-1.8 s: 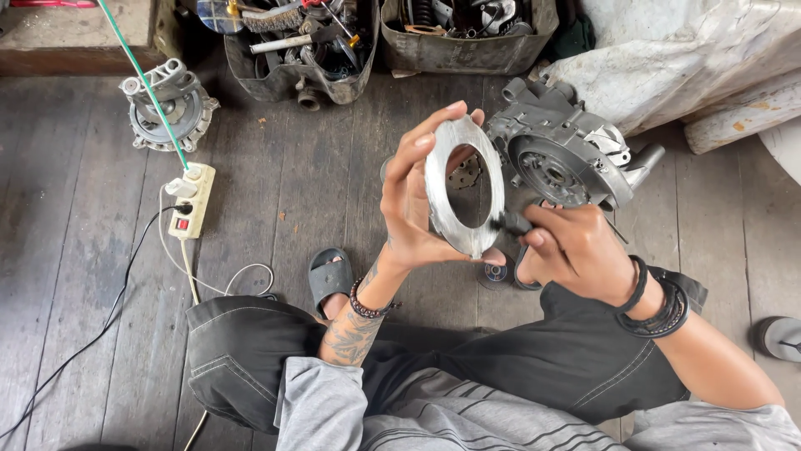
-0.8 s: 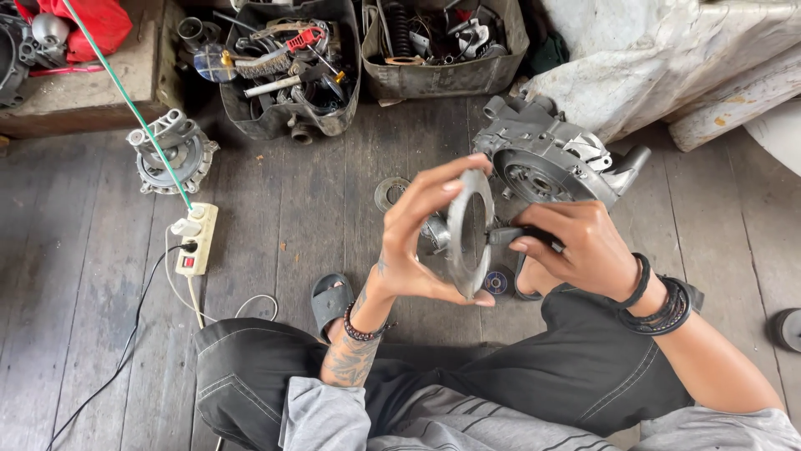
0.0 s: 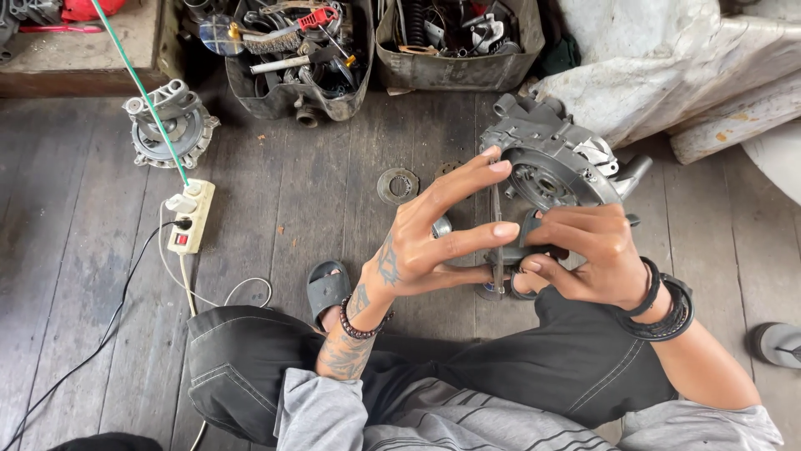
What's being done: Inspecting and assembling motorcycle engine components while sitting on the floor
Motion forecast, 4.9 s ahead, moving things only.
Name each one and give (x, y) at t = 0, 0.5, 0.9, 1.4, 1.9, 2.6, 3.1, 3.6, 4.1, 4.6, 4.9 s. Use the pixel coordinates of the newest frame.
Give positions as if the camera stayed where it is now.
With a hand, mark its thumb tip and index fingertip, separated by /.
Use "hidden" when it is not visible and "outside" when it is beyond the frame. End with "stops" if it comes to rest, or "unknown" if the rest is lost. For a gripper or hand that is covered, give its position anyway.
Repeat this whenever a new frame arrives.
silver metal clutch plate ring: (497, 223) (461, 208) (488, 223) (490, 231) (483, 234) (452, 209) (462, 208) (461, 205) (465, 221) (482, 216) (466, 203)
small black brush: (536, 234) (533, 233) (515, 232) (514, 232) (504, 223) (477, 246) (485, 252) (486, 244) (491, 259) (513, 235) (489, 254)
left hand: (507, 278)/(515, 229) (489, 284)/(442, 136) (501, 289)/(494, 170) (491, 317)/(499, 173) (487, 312)/(495, 172) (463, 299)/(448, 132) (472, 297)/(459, 131) (483, 282)/(456, 132) (482, 303)/(464, 158) (494, 292)/(490, 159) (490, 279)/(460, 134)
right hand: (522, 264)/(535, 251) (535, 242)/(534, 233) (509, 249)/(521, 248) (510, 249)/(523, 242) (505, 246)/(516, 233) (478, 260)/(488, 248) (486, 269)/(499, 252) (490, 262)/(504, 250) (489, 279)/(507, 264) (510, 246)/(530, 242) (497, 269)/(510, 260)

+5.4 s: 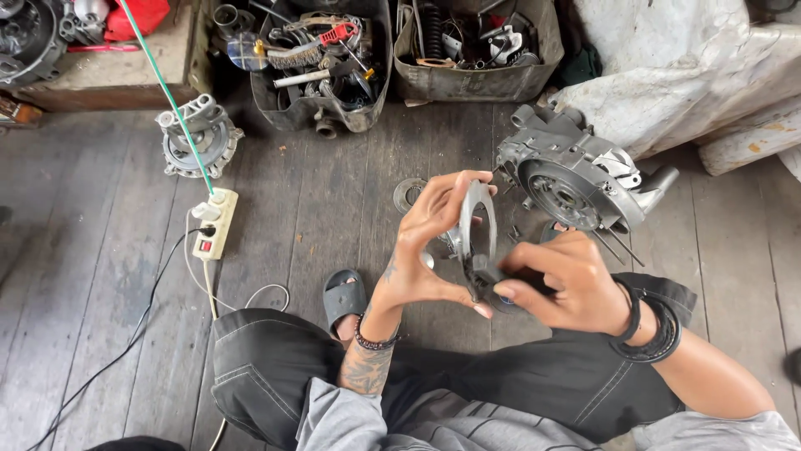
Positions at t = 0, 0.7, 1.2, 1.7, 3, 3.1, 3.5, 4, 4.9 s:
silver metal clutch plate ring: (478, 238) (486, 258) (493, 264) (479, 264) (474, 254) (458, 239) (486, 258) (482, 260) (466, 247)
small black brush: (493, 274) (508, 225) (524, 224) (502, 234) (495, 239) (479, 265) (507, 228) (498, 263) (482, 212)
left hand: (496, 319)/(475, 176) (501, 329)/(498, 193) (505, 336)/(507, 201) (493, 342)/(488, 194) (491, 325)/(479, 184) (484, 314)/(447, 170) (498, 332)/(492, 194) (493, 338)/(489, 186) (493, 318)/(466, 179)
right hand: (499, 281)/(508, 277) (520, 240)/(518, 248) (531, 239)/(532, 240) (511, 253)/(513, 245) (501, 261)/(505, 257) (488, 277)/(493, 268) (514, 249)/(513, 251) (503, 284)/(511, 276) (491, 228)/(493, 237)

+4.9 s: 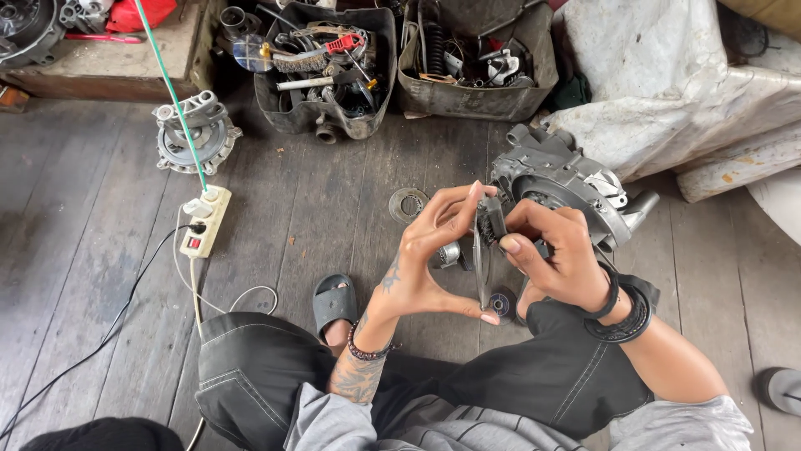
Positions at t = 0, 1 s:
small black brush: (497, 222) (514, 218)
left hand: (503, 324)/(486, 187) (511, 326)/(504, 198)
right hand: (506, 236)/(505, 247) (521, 233)/(520, 248)

